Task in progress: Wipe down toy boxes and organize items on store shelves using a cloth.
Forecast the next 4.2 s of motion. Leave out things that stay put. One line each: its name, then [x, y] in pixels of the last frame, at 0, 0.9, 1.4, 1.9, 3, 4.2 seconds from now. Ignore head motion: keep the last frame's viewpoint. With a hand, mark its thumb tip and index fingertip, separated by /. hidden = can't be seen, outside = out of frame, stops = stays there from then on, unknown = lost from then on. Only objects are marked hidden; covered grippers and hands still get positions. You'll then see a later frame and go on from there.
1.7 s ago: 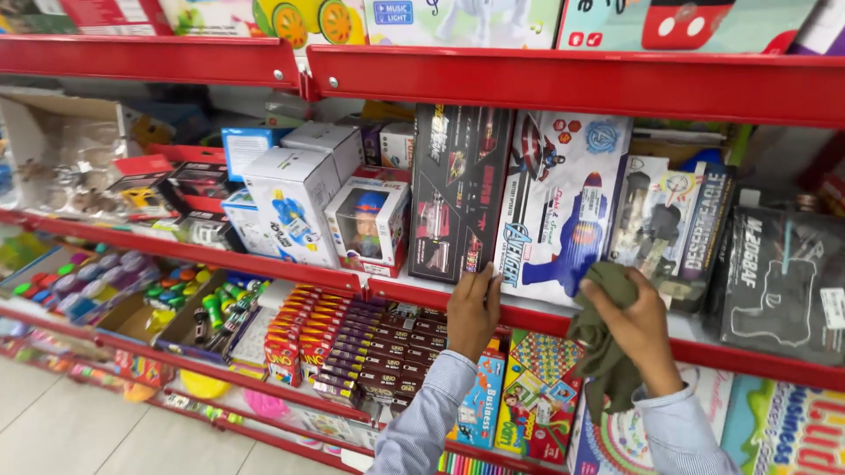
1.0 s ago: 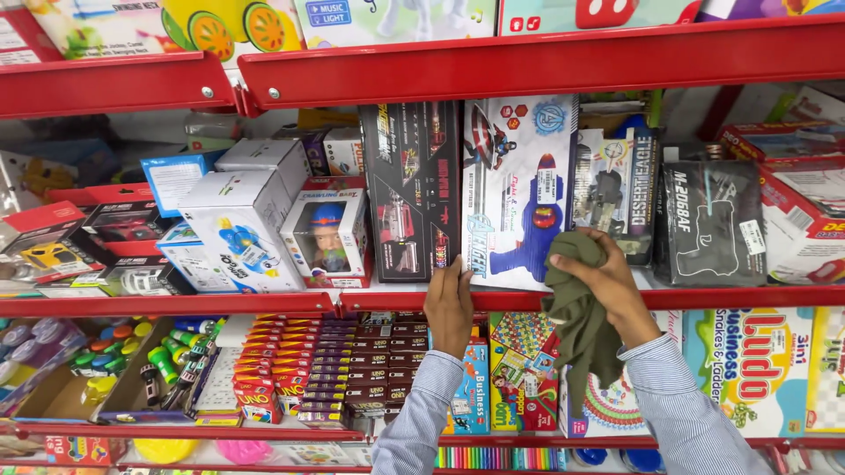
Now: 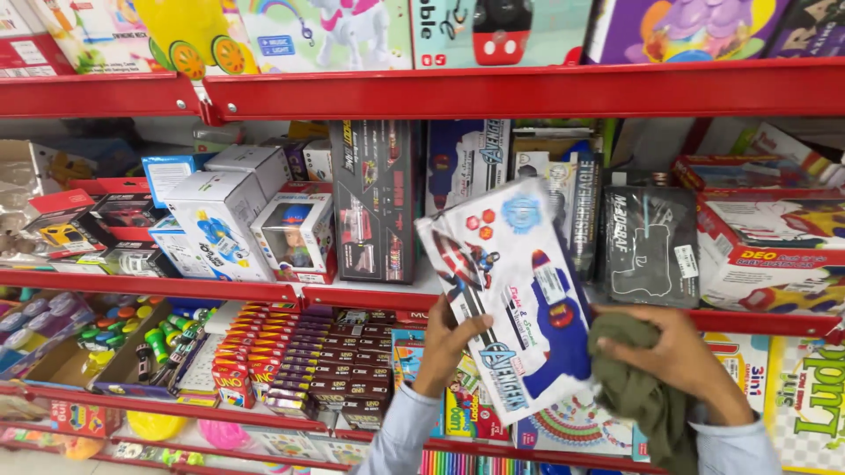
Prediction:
olive green cloth: [640, 380] [570, 374] [626, 372] [581, 372] [619, 438] [546, 324]
white Avengers toy gun box: [512, 298] [526, 390] [508, 386] [517, 396] [480, 384] [446, 427]
left hand: [487, 322]/[474, 288] [523, 442]/[502, 401] [488, 444]/[474, 420] [530, 463]/[509, 418] [438, 416]/[441, 375] [429, 436]/[466, 425]
right hand: [603, 348]/[601, 305] [590, 418]/[588, 391] [619, 369]/[649, 349] [563, 379]/[587, 351] [586, 469]/[597, 404] [530, 336]/[539, 304]

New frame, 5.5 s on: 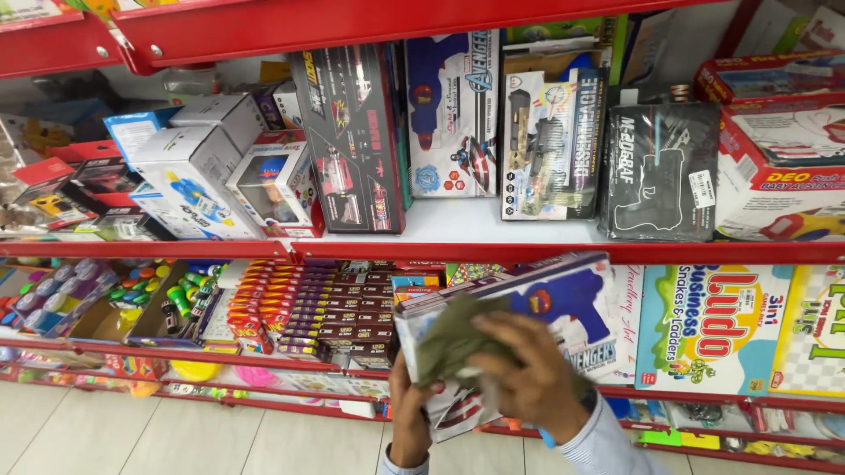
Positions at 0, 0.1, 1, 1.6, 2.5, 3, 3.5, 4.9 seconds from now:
olive green cloth: [459, 343] [530, 308] [611, 281] [490, 319] [514, 246] [514, 252] [521, 252] [380, 181]
white Avengers toy gun box: [515, 336] [492, 347] [443, 299] [406, 256] [437, 158] [446, 159] [450, 156] [469, 131]
left hand: [427, 386]/[422, 339] [424, 387]/[421, 335] [382, 386]/[358, 336] [330, 308]/[273, 266] [417, 204]/[365, 166] [428, 202]/[391, 168] [434, 204]/[393, 170] [351, 228]/[318, 208]
right hand: [484, 368]/[480, 349] [545, 332]/[547, 318] [613, 279]/[644, 269] [487, 298]/[493, 261] [500, 204]/[503, 171] [502, 211]/[508, 192] [503, 212]/[509, 195] [383, 132]/[374, 114]

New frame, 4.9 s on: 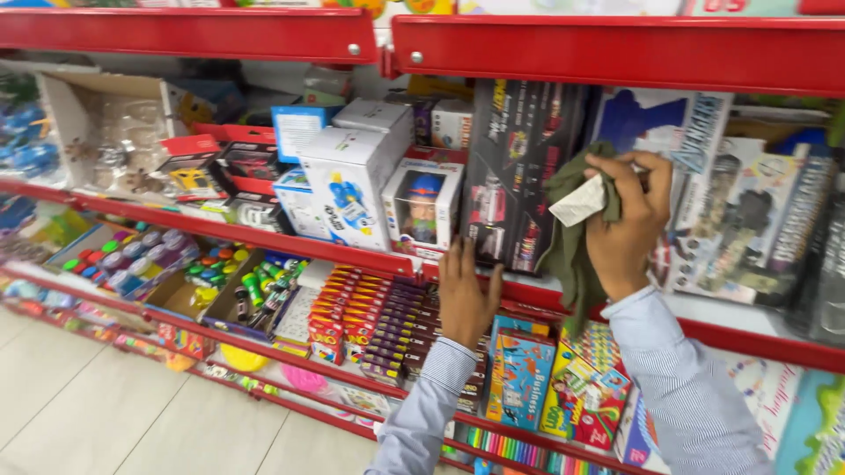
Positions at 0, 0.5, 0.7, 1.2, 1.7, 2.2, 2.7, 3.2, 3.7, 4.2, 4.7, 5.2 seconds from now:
olive green cloth: [578, 231] [511, 233] [539, 212] [463, 189] [418, 248] [448, 252] [517, 284] [454, 263] [468, 264] [334, 195] [353, 241] [341, 211]
left hand: [497, 266]/[464, 239] [498, 268]/[468, 240] [494, 272]/[466, 246] [417, 273]/[413, 256] [419, 287]/[422, 268] [393, 282]/[398, 255] [395, 276]/[398, 255] [390, 278]/[392, 252] [328, 231]/[314, 213] [336, 255]/[333, 230] stops
right hand: [594, 181]/[595, 162] [514, 221]/[497, 179] [544, 186]/[542, 148] [476, 164]/[477, 133] [441, 248]/[413, 224] [465, 242]/[470, 227] [531, 258]/[541, 247] [458, 272]/[462, 241] [486, 252]/[494, 237] [365, 191]/[335, 163] [374, 244]/[349, 226] [351, 201]/[344, 186]

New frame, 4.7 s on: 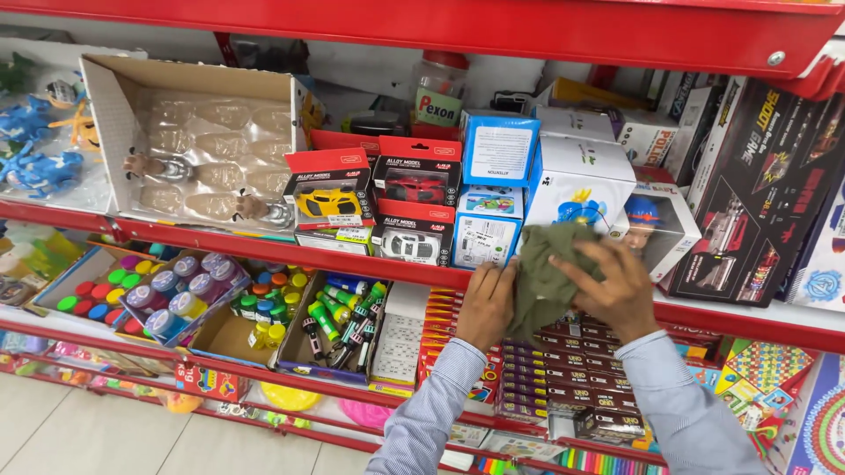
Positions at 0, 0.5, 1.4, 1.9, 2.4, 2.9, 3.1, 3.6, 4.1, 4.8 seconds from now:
olive green cloth: [548, 274] [560, 242] [480, 254] [464, 270] [472, 271] [479, 264] [477, 266] [480, 259] [532, 334] outside
left hand: [506, 287]/[513, 260] [505, 284]/[513, 260] [428, 280]/[428, 262] [414, 275]/[417, 255] [417, 272]/[419, 252] [414, 269]/[418, 249] [414, 269]/[419, 247] [406, 275]/[420, 242] [451, 362]/[422, 323] [477, 378]/[429, 349]
right hand: [570, 277]/[554, 258] [568, 231]/[575, 214] [501, 249]/[480, 221] [479, 259]/[484, 234] [488, 262]/[485, 244] [497, 258]/[493, 240] [493, 265]/[488, 245] [501, 272]/[486, 249] [558, 345]/[556, 328] outside

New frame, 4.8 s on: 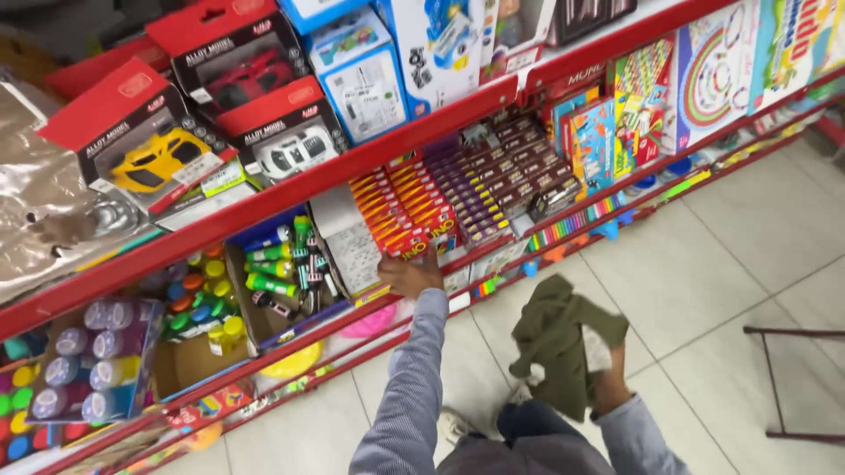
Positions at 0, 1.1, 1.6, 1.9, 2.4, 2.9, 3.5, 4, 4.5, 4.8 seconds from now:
olive green cloth: [561, 340] [573, 312] [569, 319] [552, 352] [546, 326] [520, 311] [525, 314] [529, 317] [529, 312] [528, 309]
red UNO card box: [408, 248] [518, 308] [528, 340] [483, 343] [487, 342] [516, 352] [528, 355] [525, 350] stops
left hand: [437, 247]/[382, 255] [517, 319]/[523, 281] [530, 327]/[487, 308] [471, 338]/[438, 334] [499, 351]/[463, 360] [524, 371]/[499, 366] [523, 385]/[523, 367] stops
right hand: [617, 320]/[577, 310] [585, 350]/[565, 309] [572, 320]/[542, 302] [551, 331]/[540, 323] [565, 341]/[570, 298] [503, 375]/[512, 307] [512, 385]/[521, 322] [516, 374]/[523, 323] [518, 374]/[526, 321] [522, 370]/[526, 318]

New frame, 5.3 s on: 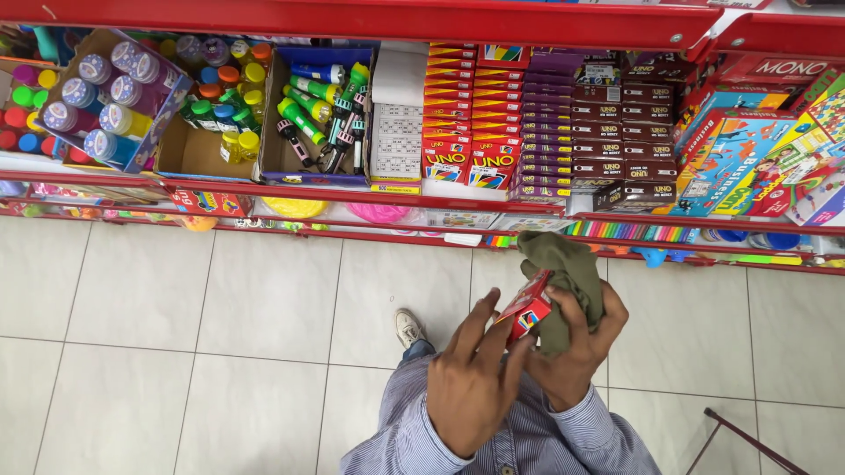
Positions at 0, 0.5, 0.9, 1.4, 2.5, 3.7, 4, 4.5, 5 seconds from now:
olive green cloth: [565, 281] [577, 280] [585, 276] [592, 283] [628, 334] [538, 281] [543, 282] [532, 279] [532, 278]
red UNO card box: [526, 310] [539, 299] [541, 298] [547, 309] [527, 323] [562, 340] [556, 335] [559, 328] [564, 325]
left hand: [528, 345]/[508, 315] [543, 352]/[532, 328] [562, 368]/[544, 352] [535, 369]/[550, 338] [479, 327]/[484, 307] [506, 336]/[517, 326] [500, 322]/[515, 325] [498, 326]/[512, 332] [504, 322]/[520, 333]
right hand: [514, 320]/[554, 288] [521, 306]/[567, 290] [519, 308]/[578, 289] [513, 312]/[578, 292] [597, 361]/[653, 309] [592, 389]/[599, 294] [588, 385]/[634, 294] [605, 369]/[623, 304] [628, 346]/[631, 276]

